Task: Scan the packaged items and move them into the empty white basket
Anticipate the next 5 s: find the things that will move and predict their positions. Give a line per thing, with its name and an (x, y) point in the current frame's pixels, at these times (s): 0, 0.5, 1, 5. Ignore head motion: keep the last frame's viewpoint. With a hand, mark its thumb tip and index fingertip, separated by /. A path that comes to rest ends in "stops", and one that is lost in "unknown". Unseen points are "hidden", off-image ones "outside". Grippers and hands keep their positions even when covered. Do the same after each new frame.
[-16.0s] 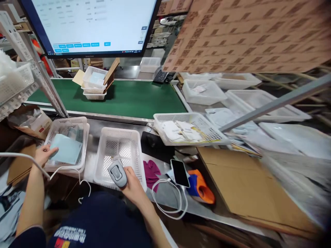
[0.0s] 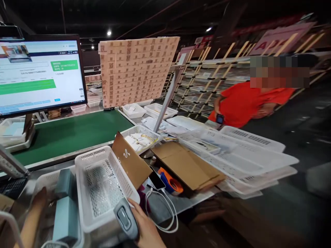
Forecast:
gray handheld barcode scanner: (126, 219) (107, 200) (125, 224) (105, 210)
light blue packaged box: (66, 219) (66, 219) (62, 221) (109, 187)
small clear packet with white label: hidden (88, 180) (91, 187) (91, 187)
right hand: (129, 233)/(121, 208) (116, 209)/(110, 199) (124, 234)/(122, 223) (116, 217)/(110, 213)

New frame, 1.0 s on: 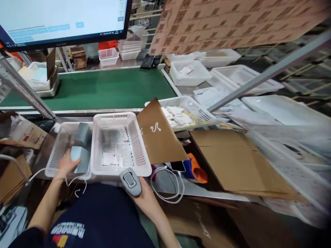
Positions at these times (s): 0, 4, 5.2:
gray handheld barcode scanner: (131, 182) (115, 168) (110, 165)
light blue packaged box: (79, 158) (124, 150) (124, 150)
small clear plastic packet: hidden (82, 160) (77, 136)
left hand: (78, 157)/(70, 150) (78, 160)/(79, 156) (74, 137)/(71, 136)
right hand: (128, 188)/(128, 180) (125, 177)/(120, 172) (120, 175)/(114, 168)

